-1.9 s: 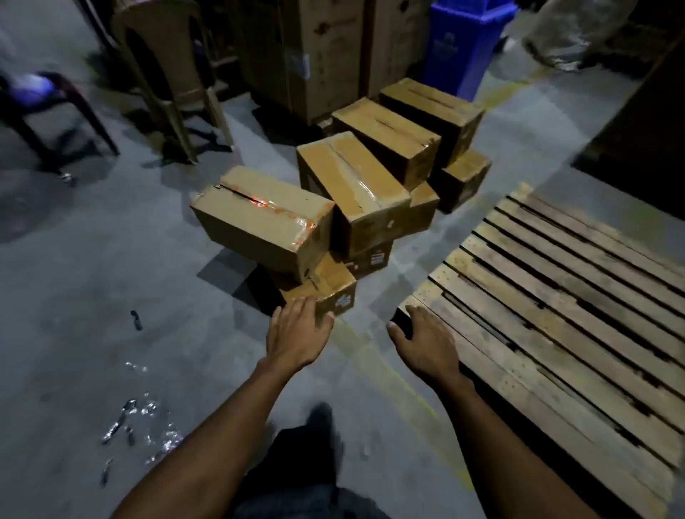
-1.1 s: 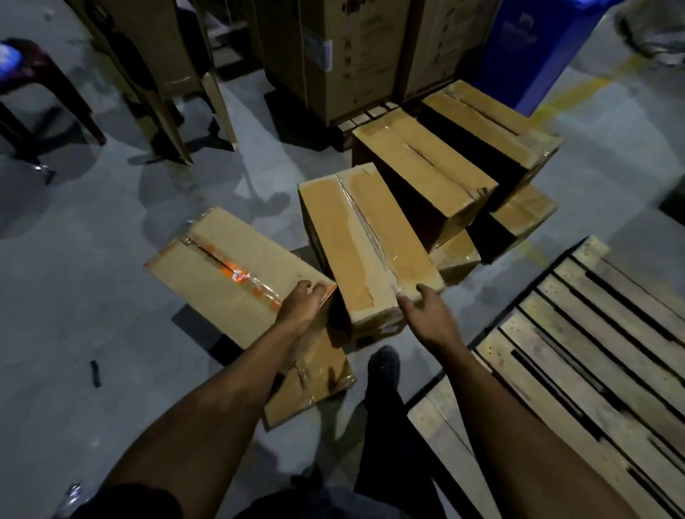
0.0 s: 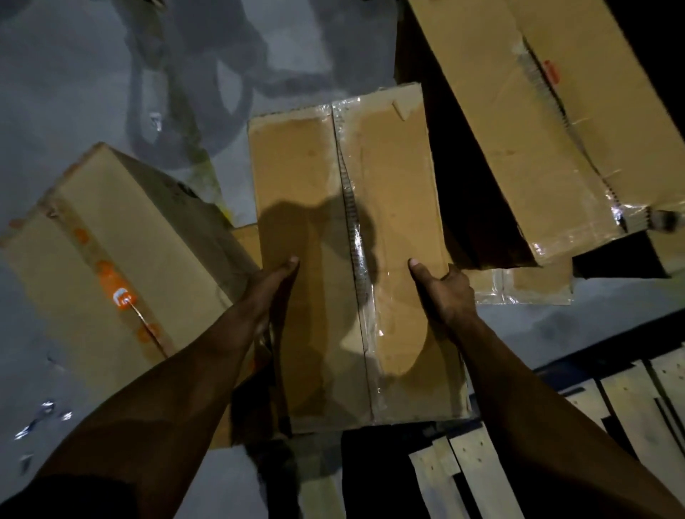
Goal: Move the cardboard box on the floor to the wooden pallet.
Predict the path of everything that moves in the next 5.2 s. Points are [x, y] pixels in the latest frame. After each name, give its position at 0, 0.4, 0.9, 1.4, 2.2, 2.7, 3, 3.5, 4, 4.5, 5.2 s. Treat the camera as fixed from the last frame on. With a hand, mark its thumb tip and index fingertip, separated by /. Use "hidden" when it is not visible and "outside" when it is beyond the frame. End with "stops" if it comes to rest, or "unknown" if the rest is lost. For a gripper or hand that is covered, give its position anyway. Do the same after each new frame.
brown cardboard box with torn clear-taped seam: [356, 262] [370, 287] outside outside hidden hidden hidden hidden outside outside outside
left hand: [301, 256]/[302, 266] [299, 270]/[294, 280] outside/[199, 480] unknown
right hand: [413, 259]/[432, 267] [433, 269]/[446, 299] outside unknown

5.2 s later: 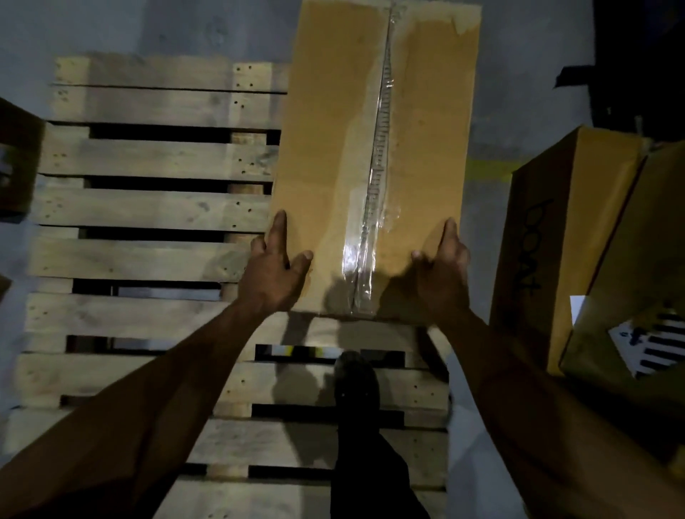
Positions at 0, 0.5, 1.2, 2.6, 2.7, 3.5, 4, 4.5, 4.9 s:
brown cardboard box with torn clear-taped seam: [375, 161] [375, 169] [388, 178] [381, 192] [380, 190] [359, 233] stops
left hand: [309, 249]/[276, 209] [298, 315]/[271, 264] [316, 323]/[298, 266] [304, 341]/[291, 294] [304, 344]/[288, 301] outside unknown
right hand: [413, 244]/[453, 218] [395, 331]/[436, 285] [424, 328]/[458, 287] [422, 346]/[453, 306] [421, 351]/[448, 313] unknown

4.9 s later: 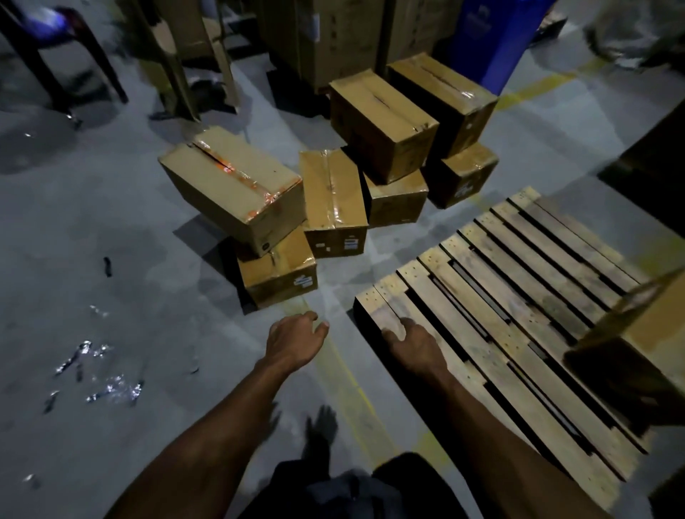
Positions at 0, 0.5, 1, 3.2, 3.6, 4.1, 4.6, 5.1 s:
brown cardboard box with small red label: [333, 201] [333, 201] [333, 201] [347, 181] [356, 179] [384, 182] [423, 236] [570, 311]
left hand: [325, 320]/[314, 314] [343, 196]/[338, 203] [341, 134]/[340, 145] [325, 160]/[314, 171] [339, 149]/[319, 163] [360, 147]/[341, 157] [393, 198]/[370, 187] [554, 269]/[511, 244]
right hand: [386, 328]/[402, 326] [383, 208]/[391, 216] [383, 140]/[394, 151] [368, 153]/[377, 167] [387, 154]/[397, 175] [433, 181]/[440, 210] [477, 261]/[475, 295] [676, 372]/[656, 405]

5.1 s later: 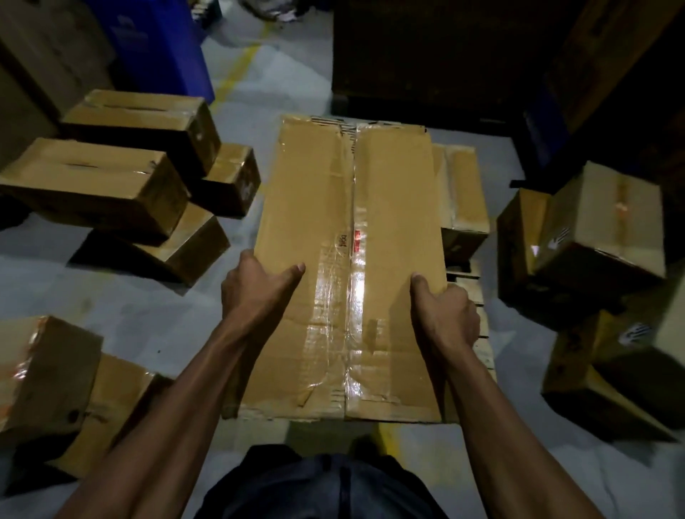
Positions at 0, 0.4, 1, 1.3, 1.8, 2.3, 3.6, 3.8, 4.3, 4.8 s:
brown cardboard box with small red label: [349, 270] [382, 209] [376, 154] [378, 154] [374, 173] [366, 193] [369, 211] [370, 211] [377, 197] [376, 199]
left hand: [304, 259]/[264, 258] [356, 173]/[317, 169] [346, 81]/[316, 83] [354, 73]/[327, 77] [365, 108]/[344, 116] [353, 147]/[337, 152] [357, 179]/[344, 181] [358, 177]/[344, 181] [358, 203]/[341, 200] [352, 215]/[339, 212]
right hand: [423, 270]/[435, 295] [475, 191]/[477, 222] [439, 88]/[446, 118] [437, 80]/[448, 107] [425, 117]/[436, 138] [406, 150]/[414, 169] [401, 194]/[410, 189] [402, 196]/[409, 190] [404, 212]/[408, 202] [420, 233]/[410, 213]

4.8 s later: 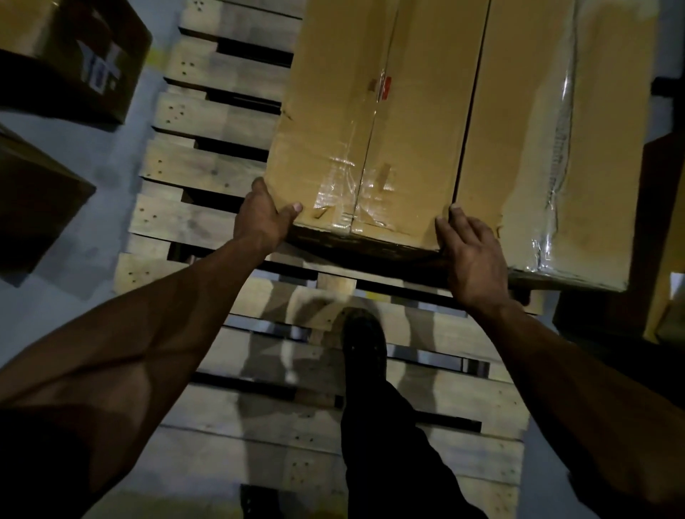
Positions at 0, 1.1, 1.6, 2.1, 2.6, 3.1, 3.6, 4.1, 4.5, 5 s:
brown cardboard box with small red label: [377, 123] [376, 127] [376, 131] [378, 129] [374, 139] stops
left hand: [298, 202]/[268, 186] [299, 202]/[267, 187] [299, 202]/[266, 186] [299, 201]/[266, 187] [276, 279]/[257, 270] outside unknown
right hand: [456, 268]/[446, 213] [454, 263]/[443, 217] [453, 263]/[442, 214] [445, 262]/[444, 213] [368, 305]/[385, 290] unknown

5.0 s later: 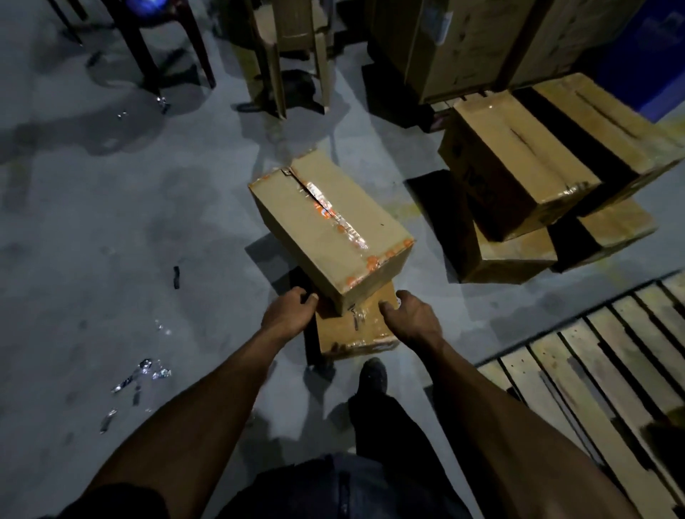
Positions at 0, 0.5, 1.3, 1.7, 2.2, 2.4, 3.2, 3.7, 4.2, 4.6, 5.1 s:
cardboard box with orange-logo tape: [332, 227] [332, 227] [322, 216] [349, 216] [361, 230] [363, 231] [463, 304] [594, 359] outside outside outside
left hand: [315, 292]/[306, 299] [294, 217]/[296, 237] [299, 208]/[304, 232] [329, 192]/[320, 196] [344, 206]/[341, 206] [347, 206]/[344, 205] [452, 246]/[431, 248] [603, 279]/[560, 271] outside outside outside
right hand: [380, 299]/[395, 299] [372, 199]/[390, 198] [348, 197]/[370, 197] [363, 209]/[383, 240] [374, 239]/[389, 257] [379, 238]/[390, 258] [528, 323]/[539, 365] outside outside outside outside

